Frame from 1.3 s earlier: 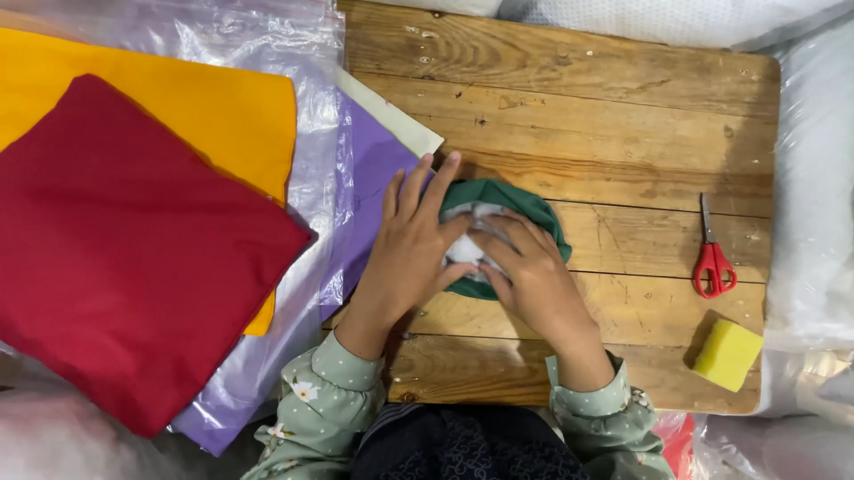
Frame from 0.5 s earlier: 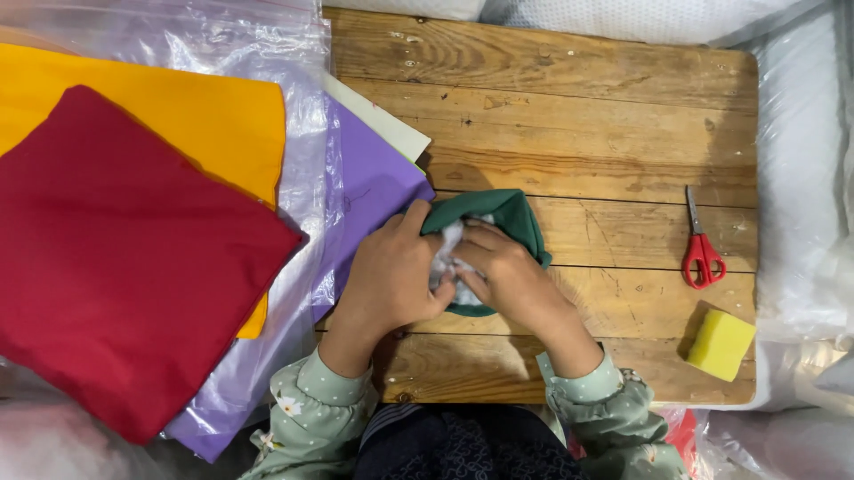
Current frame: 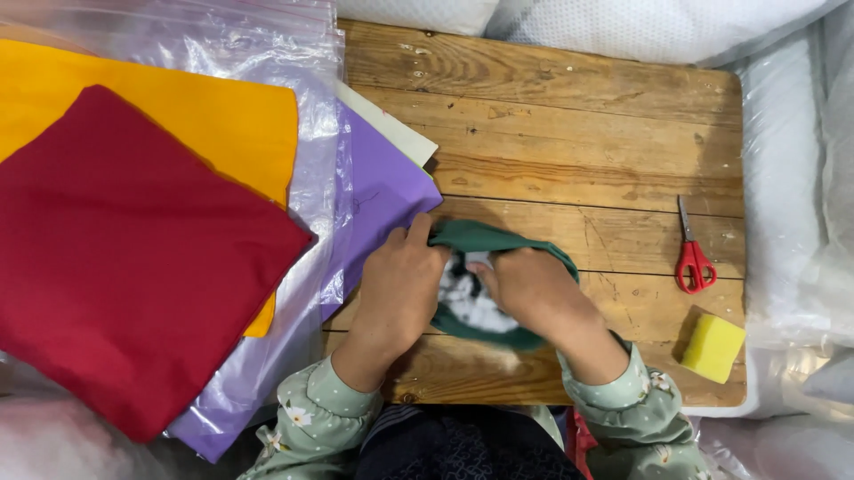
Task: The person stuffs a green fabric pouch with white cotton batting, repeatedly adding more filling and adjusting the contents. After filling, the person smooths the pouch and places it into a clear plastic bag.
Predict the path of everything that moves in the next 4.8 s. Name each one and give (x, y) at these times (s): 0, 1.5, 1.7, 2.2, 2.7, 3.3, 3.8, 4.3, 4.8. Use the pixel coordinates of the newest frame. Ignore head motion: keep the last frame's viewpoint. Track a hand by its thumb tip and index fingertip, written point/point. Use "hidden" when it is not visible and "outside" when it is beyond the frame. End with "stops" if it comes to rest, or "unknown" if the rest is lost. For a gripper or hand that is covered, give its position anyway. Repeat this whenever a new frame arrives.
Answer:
green fabric pouch: (494, 280) (482, 262) (469, 260) (466, 267) (505, 265) (484, 270) (469, 288) (412, 369) (412, 369)
white cotton stuffing: (472, 293) (468, 263) (457, 260) (491, 265) (487, 272) (474, 272) (453, 290) (408, 369) (408, 369)
left hand: (422, 276)/(431, 271) (456, 267)/(459, 256) (419, 252)/(420, 245) (503, 294)/(504, 269) (465, 283)/(459, 266) (433, 272)/(441, 248) (406, 301)/(414, 281) outside outside
right hand: (476, 275)/(498, 279) (496, 278)/(483, 276) (482, 278)/(471, 262) (541, 255)/(541, 272) (495, 294)/(485, 291) (521, 313)/(517, 295) (492, 290)/(474, 273) outside (64, 434)/outside

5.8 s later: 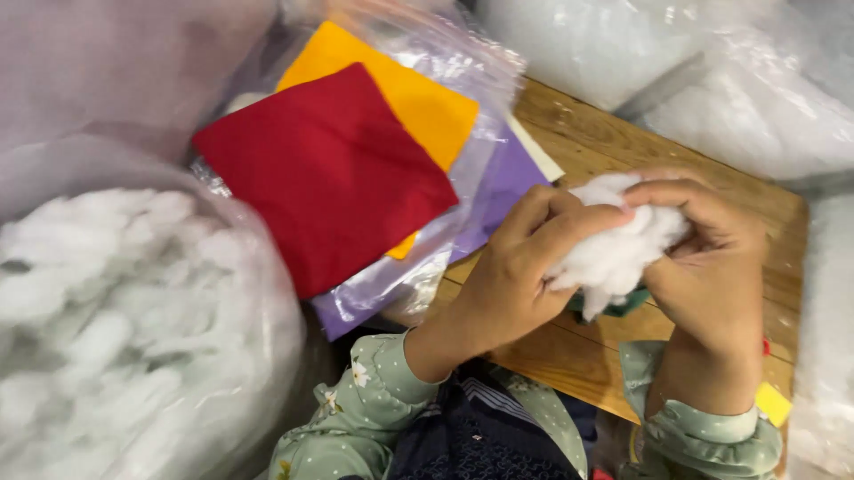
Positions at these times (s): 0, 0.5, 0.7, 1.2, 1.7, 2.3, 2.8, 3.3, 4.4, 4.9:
green fabric pouch: (617, 301) (617, 301) (591, 249) (580, 253) (577, 250) (576, 257) (596, 244) (583, 254) (579, 248) (561, 237)
white cotton batting clump: (614, 243) (593, 260) (585, 264) (587, 271) (583, 266) (613, 274) (610, 259) (559, 256) (574, 277) (554, 235)
left hand: (578, 250)/(620, 215) (597, 280)/(612, 252) (581, 260)/(586, 254) (567, 263)/(579, 265) (594, 293)/(602, 254) (609, 273)/(614, 274) (609, 265)/(630, 254) (527, 240)/(536, 240) (573, 251)/(586, 250) (517, 239)/(538, 218)
right hand: (644, 241)/(625, 204) (599, 262)/(603, 256) (580, 275)/(597, 242) (608, 262)/(603, 268) (601, 262)/(597, 270) (627, 290)/(637, 287) (640, 261)/(665, 252) (577, 269)/(584, 272) (571, 254)/(564, 261) (613, 305)/(621, 268)

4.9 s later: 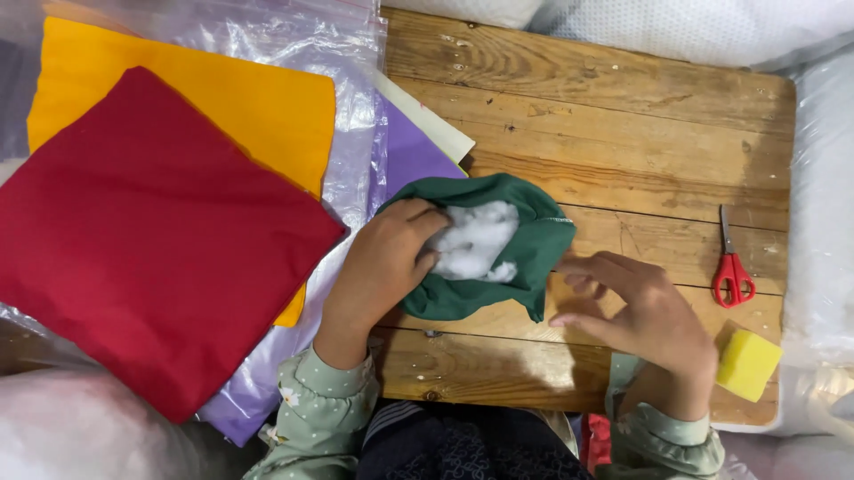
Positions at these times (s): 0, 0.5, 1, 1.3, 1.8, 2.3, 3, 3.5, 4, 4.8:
green fabric pouch: (480, 247) (493, 255) (500, 268) (548, 263) (529, 265) (529, 276) (517, 266) (506, 278) (524, 287) (528, 300)
white cotton batting clump: (474, 240) (483, 260) (514, 283) (535, 267) (503, 269) (506, 274) (541, 256) (532, 286) (530, 285) (546, 294)
left hand: (430, 256)/(449, 223) (460, 266)/(485, 244) (483, 319)/(538, 273) (523, 282)/(514, 259) (449, 252)/(444, 247) (454, 267)/(463, 276) (493, 290)/(500, 291) (477, 301)/(489, 314) (562, 336)/(548, 325) (530, 321)/(540, 309)
right hand: (555, 329)/(560, 274) (590, 262)/(573, 233) (557, 277)/(586, 243) (602, 296)/(600, 292) (526, 286)/(557, 290) (518, 307)/(533, 283) (519, 320)/(528, 289) (586, 353)/(566, 308) (599, 334)/(600, 331) (581, 357)/(583, 354)

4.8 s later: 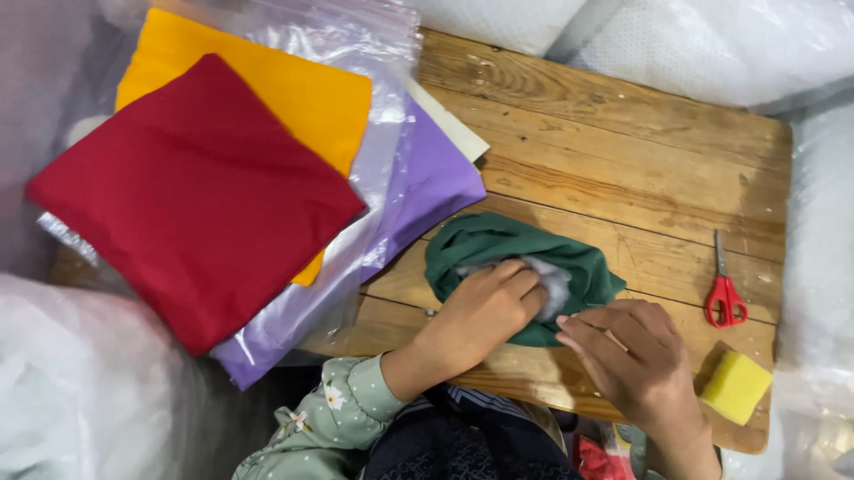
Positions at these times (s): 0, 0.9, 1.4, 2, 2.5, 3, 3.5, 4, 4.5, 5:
green fabric pouch: (520, 276) (253, 455) (253, 455) (253, 455) (253, 455) (253, 455) (536, 245) (537, 254) (524, 251) (526, 258)
white cotton batting clump: (540, 283) (434, 338) (434, 338) hidden hidden hidden hidden hidden hidden hidden
white cotton batting clump: hidden hidden outside (60, 407) (553, 277) (523, 277) (533, 270) (512, 260) (514, 258) (512, 266)
left hand: (523, 306)/(534, 295) outside (93, 398)/outside outside (521, 289)/(558, 253) (501, 256)/(518, 257) (513, 276)/(540, 253) (488, 273)/(499, 264) (485, 257)/(508, 248) (493, 272)/(524, 248)
right hand: (564, 332)/(565, 325) outside (29, 379)/outside (140, 374)/(178, 328) (574, 289)/(596, 270) (552, 272)/(548, 265) (542, 281)/(565, 234) (556, 269)/(545, 273) (548, 274)/(545, 262) (524, 266)/(525, 263)

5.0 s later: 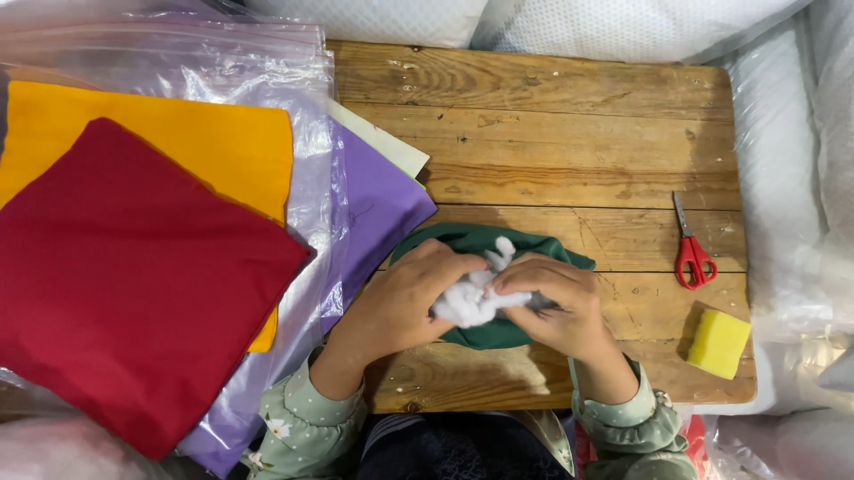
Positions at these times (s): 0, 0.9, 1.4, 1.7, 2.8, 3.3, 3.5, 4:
green fabric pouch: (490, 283) (489, 283) (491, 282) (488, 285) (472, 293) (505, 294) (492, 288) (506, 290)
white cotton batting clump: (476, 293) (472, 292) (460, 295) (539, 286) (515, 295) (503, 296) (504, 286) (485, 299)
left hand: (460, 302)/(485, 273) (431, 287)/(407, 258) (418, 291)/(411, 288) (434, 310)/(443, 309) (507, 306)/(508, 299) (467, 328)/(455, 280) (445, 304)/(443, 292) (475, 281)/(480, 285)
right hand: (489, 290)/(489, 290) (475, 321)/(486, 300) (470, 314)/(469, 301) (461, 291)/(475, 304) (537, 284)/(539, 284) (565, 316)/(562, 316) (481, 314)/(464, 314) (502, 296)/(490, 304)

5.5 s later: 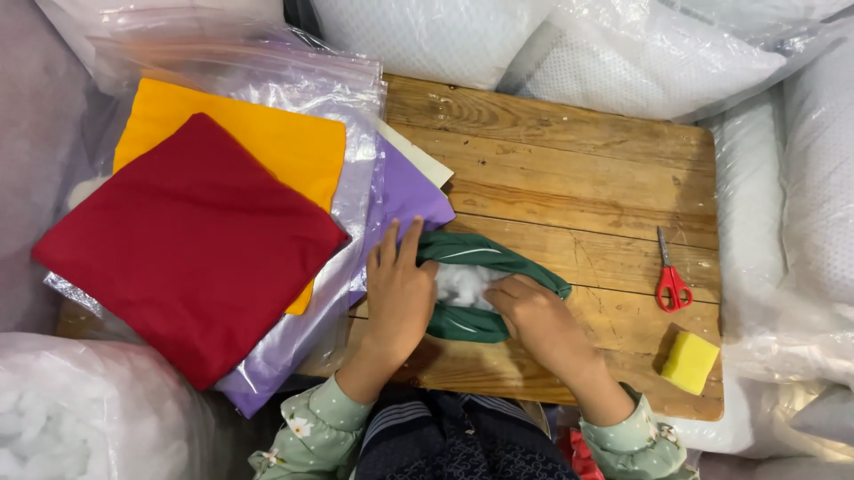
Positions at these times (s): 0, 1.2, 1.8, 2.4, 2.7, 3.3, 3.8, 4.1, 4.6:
white cotton batting clump: hidden hidden outside (255, 308) (488, 257) (501, 267) (487, 294) (477, 290) (456, 283)
left hand: (432, 273)/(431, 270) outside outside (257, 359)/(79, 365) (460, 297)/(426, 248) (489, 264)/(505, 246) (456, 274)/(481, 282) (448, 284)/(461, 282) (452, 288)/(458, 269)
right hand: (496, 297)/(487, 298) (148, 449)/outside outside (281, 346)/(287, 274) (487, 298)/(494, 229) (508, 270)/(504, 257) (507, 280)/(494, 277) (510, 284)/(492, 279) (469, 299)/(466, 298)

